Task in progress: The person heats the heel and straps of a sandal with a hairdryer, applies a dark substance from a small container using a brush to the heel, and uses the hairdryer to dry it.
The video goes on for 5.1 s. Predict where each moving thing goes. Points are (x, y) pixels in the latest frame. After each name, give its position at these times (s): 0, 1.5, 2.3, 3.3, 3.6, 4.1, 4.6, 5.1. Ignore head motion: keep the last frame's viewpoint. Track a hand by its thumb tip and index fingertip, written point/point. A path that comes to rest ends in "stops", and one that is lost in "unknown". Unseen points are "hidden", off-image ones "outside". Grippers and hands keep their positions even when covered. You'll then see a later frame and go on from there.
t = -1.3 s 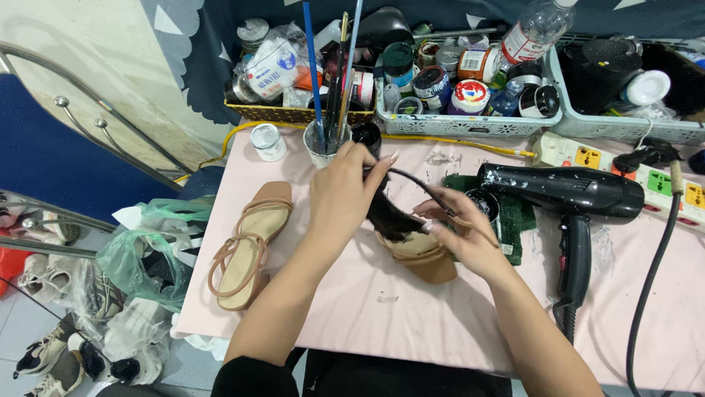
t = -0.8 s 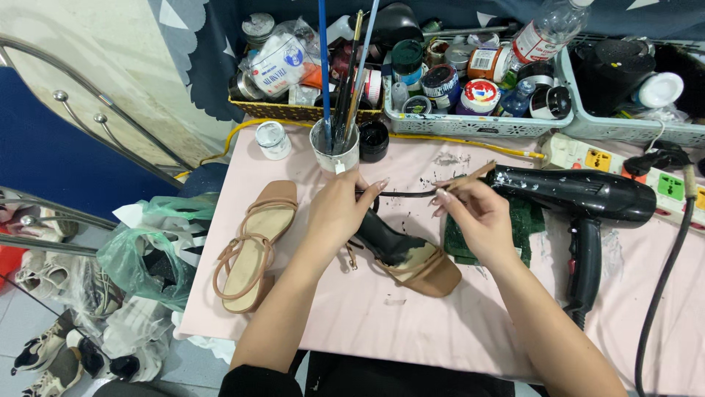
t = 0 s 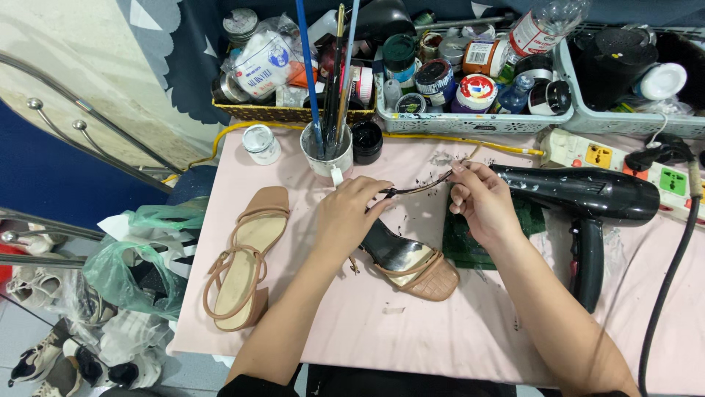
tan sandal partly painted black: (399, 251) (395, 245) (395, 250) (384, 240) (381, 236) (400, 254) stops
left hand: (392, 204)/(388, 187) (360, 191)/(359, 169) (376, 227)/(353, 196) (409, 255)/(420, 217) (425, 226)/(426, 228) (406, 280)/(397, 255) (389, 272)/(378, 244) (393, 281)/(381, 249)
right hand: (459, 168)/(459, 175) (446, 157)/(451, 149) (454, 168)/(457, 159) (449, 187)/(455, 182) stops

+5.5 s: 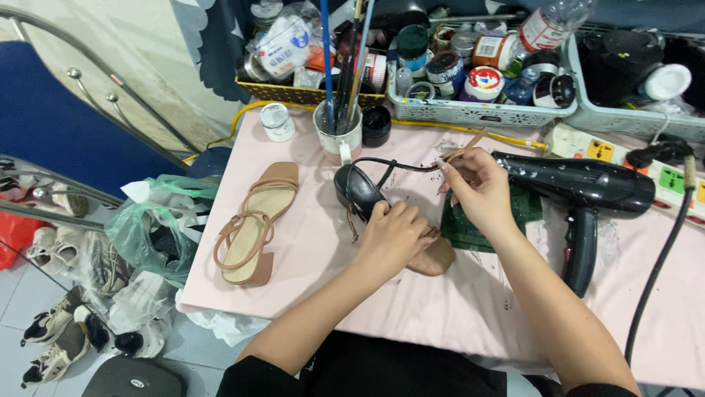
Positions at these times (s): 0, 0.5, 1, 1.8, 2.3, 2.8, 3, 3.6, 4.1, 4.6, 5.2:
black hairdryer: (582, 187) (582, 187) (582, 187) (582, 187) (582, 187) (582, 187) (579, 188) (584, 166) (488, 165) (542, 161) (527, 209)
left hand: (430, 242)/(418, 231) (418, 240)/(414, 232) (427, 256)/(426, 222) (321, 195)/(327, 189) (339, 216)/(330, 177) (338, 218)/(334, 172) (339, 219)/(331, 172) (351, 193)/(354, 168) (353, 192)/(355, 164) (355, 194)/(356, 171) (354, 194)/(356, 174)
right hand: (444, 169)/(452, 164) (446, 172)/(453, 168) (447, 172)/(455, 168) (437, 202)/(438, 193) (459, 244)/(441, 225) (569, 236)/(599, 230) (564, 242)/(594, 240) (566, 233)/(590, 221) (506, 212)/(524, 192) (534, 213)/(544, 199) (525, 219)/(551, 186)

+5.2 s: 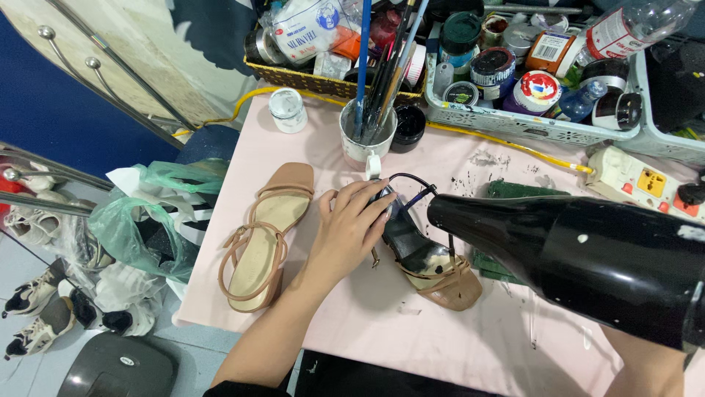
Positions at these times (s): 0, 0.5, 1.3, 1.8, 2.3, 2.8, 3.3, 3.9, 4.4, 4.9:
black hairdryer: (589, 259) (577, 252) (611, 240) (579, 265) (566, 264) (565, 252) (591, 235) (609, 231) (614, 237) (550, 230)
small white jar: (287, 110) (287, 110) (282, 104) (481, 142) (463, 154) (458, 150) stops
left hand: (386, 218)/(391, 196) (380, 215)/(386, 189) (308, 105)/(250, 99) (471, 174)/(494, 103) (441, 164)/(485, 127) (428, 164)/(433, 134) (385, 202)/(390, 181) stops
right hand: (586, 270)/(625, 239) (572, 279)/(605, 251) (580, 267)/(617, 253) (580, 281)/(603, 277) (575, 284)/(595, 294) (555, 271)/(584, 255) (559, 259)/(598, 240) (572, 257)/(619, 231) (577, 263)/(628, 235) (569, 242)/(589, 233)

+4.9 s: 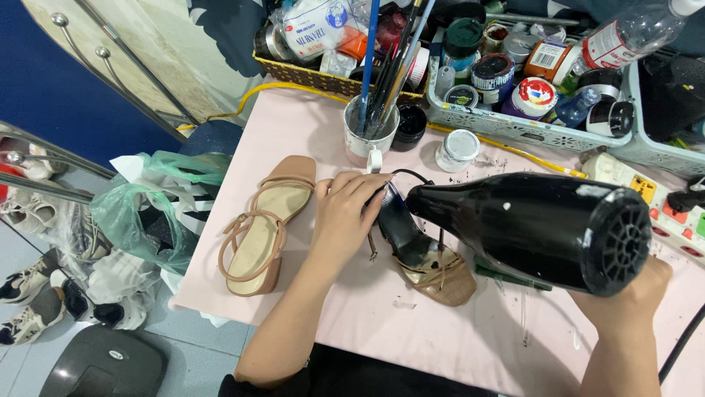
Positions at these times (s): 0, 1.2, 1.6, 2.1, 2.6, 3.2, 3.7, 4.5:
black hairdryer: (545, 229) (565, 220) (582, 234) (601, 254) (585, 265) (558, 271) (587, 266) (572, 265)
left hand: (384, 194)/(388, 177) (355, 196)/(362, 190) (343, 195)/(357, 196) (383, 240)/(373, 222) (360, 237)/(359, 230) (359, 238)/(363, 236) (349, 225)/(347, 202) (372, 221)/(359, 205)
right hand: (563, 245)/(582, 237) (535, 249)/(586, 218) (560, 261)/(610, 227) (596, 291)/(617, 264) (582, 293)/(617, 263) (584, 281)/(621, 247) (585, 298)/(621, 265) (571, 276)/(606, 252)

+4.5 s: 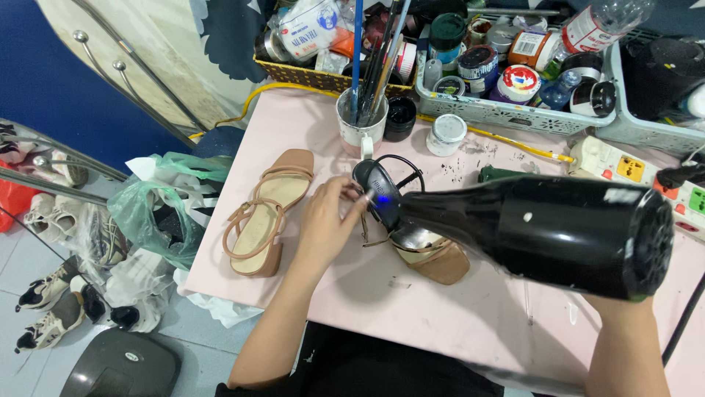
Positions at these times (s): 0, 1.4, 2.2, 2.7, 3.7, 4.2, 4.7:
tan sandal partly painted black: (402, 225) (414, 225) stops
black hairdryer: (556, 232) (608, 243) (625, 202) stops
thin clear-handled paintbrush: (528, 300) (528, 300) (528, 300) (582, 258) (613, 255) (578, 241) (544, 255)
left hand: (366, 200)/(353, 186) (353, 215)/(349, 173) (360, 213)/(358, 172) (362, 211)/(356, 169) (361, 212)/(376, 214) (370, 232)/(377, 227) (381, 247)/(376, 228)
right hand: (557, 242)/(587, 216) (633, 296)/(620, 299) (570, 271)/(592, 270) (584, 275)/(584, 263) (613, 254)/(607, 245) (573, 239)/(580, 235) (553, 255)/(562, 257)

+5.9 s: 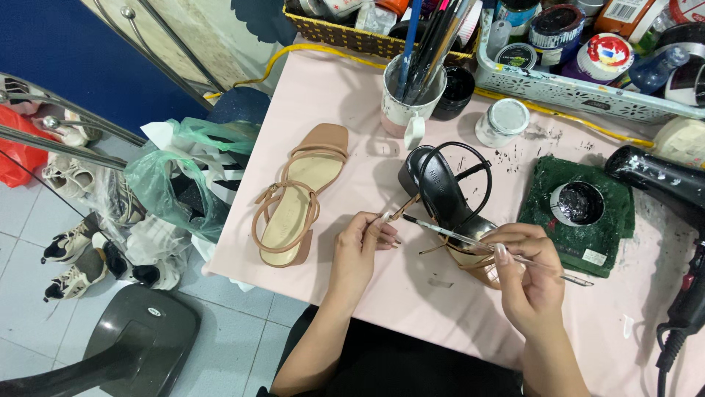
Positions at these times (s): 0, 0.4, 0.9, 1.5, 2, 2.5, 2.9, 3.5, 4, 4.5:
thin clear-handled paintbrush: (497, 250) (482, 249) (480, 255) (476, 256) (475, 258) (476, 260) (473, 261) (468, 263) (470, 268) (479, 268)
right hand: (501, 250)/(508, 249) (485, 250)/(492, 249) (484, 253)/(491, 251) (477, 256)/(483, 255) (472, 259)/(474, 257) (473, 260)/(471, 259) (470, 261)/(477, 259) (470, 258)/(473, 258) (471, 265)/(472, 262) (471, 265)/(471, 263)

